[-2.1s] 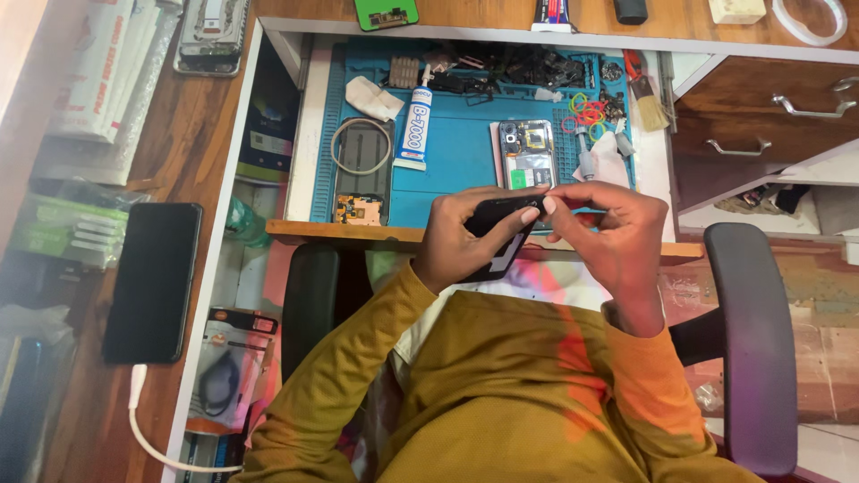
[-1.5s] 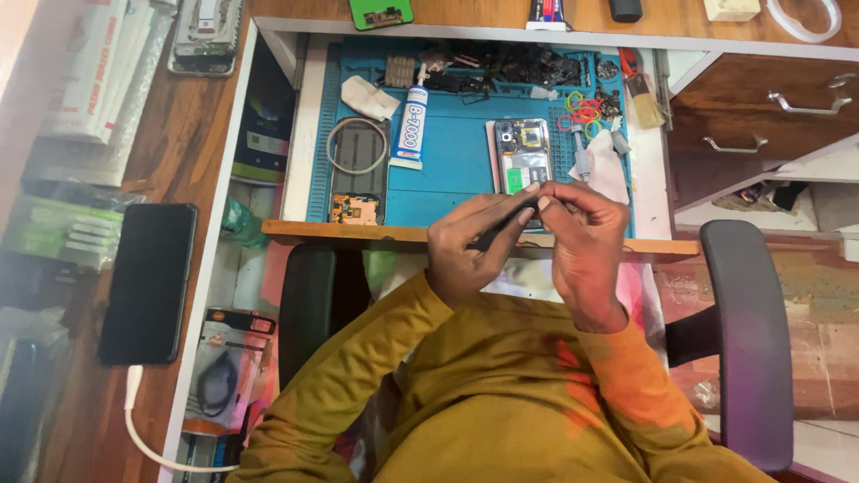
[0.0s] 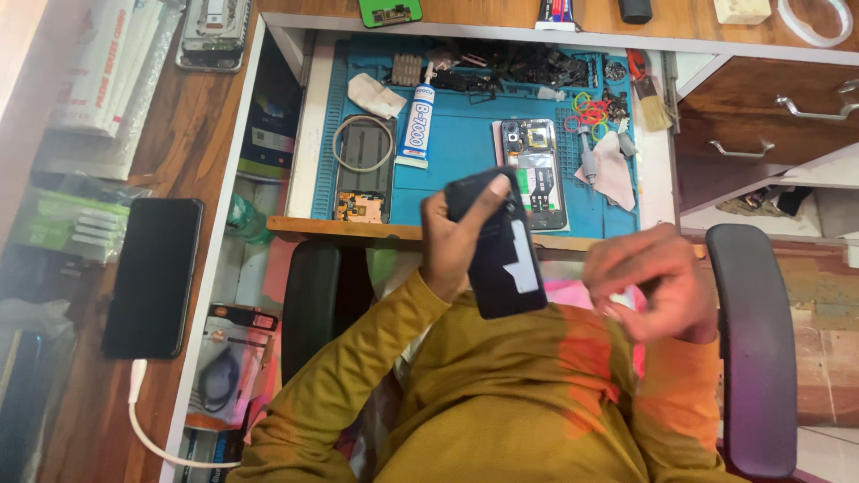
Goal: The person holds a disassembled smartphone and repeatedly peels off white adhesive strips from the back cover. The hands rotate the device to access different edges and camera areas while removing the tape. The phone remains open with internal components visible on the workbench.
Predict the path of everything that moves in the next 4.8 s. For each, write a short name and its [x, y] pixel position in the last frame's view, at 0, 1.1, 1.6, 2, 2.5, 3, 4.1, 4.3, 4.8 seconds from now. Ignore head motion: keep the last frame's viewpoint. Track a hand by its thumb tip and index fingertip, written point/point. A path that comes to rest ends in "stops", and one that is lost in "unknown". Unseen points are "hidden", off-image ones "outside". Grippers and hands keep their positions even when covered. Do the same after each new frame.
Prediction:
right hand: [605, 304]/[596, 294] [536, 205]/[528, 195] [530, 209]/[528, 197] [530, 214]/[523, 199] [540, 214]/[523, 202] [531, 214]/[521, 203] [529, 209]/[515, 204] [529, 215]/[514, 209] [528, 218]/[515, 214]

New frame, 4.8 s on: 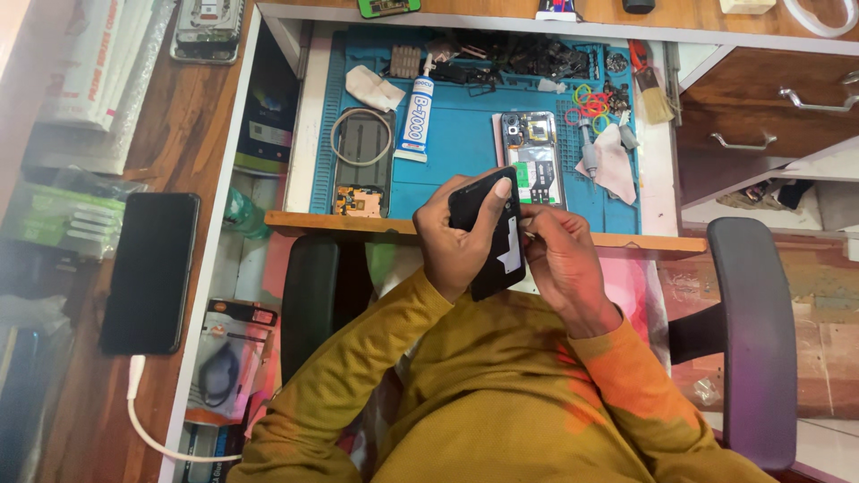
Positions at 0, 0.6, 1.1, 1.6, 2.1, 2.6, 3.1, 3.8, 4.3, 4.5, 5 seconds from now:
left hand: [504, 184]/[502, 174] [502, 183]/[499, 174] [493, 183]/[495, 174] [482, 168]/[483, 171] [495, 178]/[495, 170] [492, 174]/[493, 168] [496, 176]/[496, 171] [488, 170]/[486, 164] [489, 170]/[488, 166] [488, 172]/[486, 166] [496, 178]/[498, 172]

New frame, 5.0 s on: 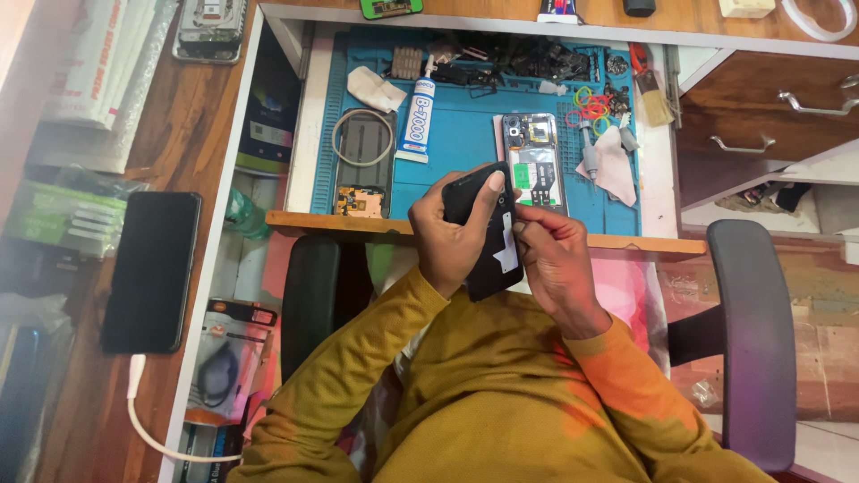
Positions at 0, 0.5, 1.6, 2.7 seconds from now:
left hand: [496, 178]/[498, 172] [489, 174]/[490, 169] [492, 176]/[491, 172] [511, 187]/[524, 182]

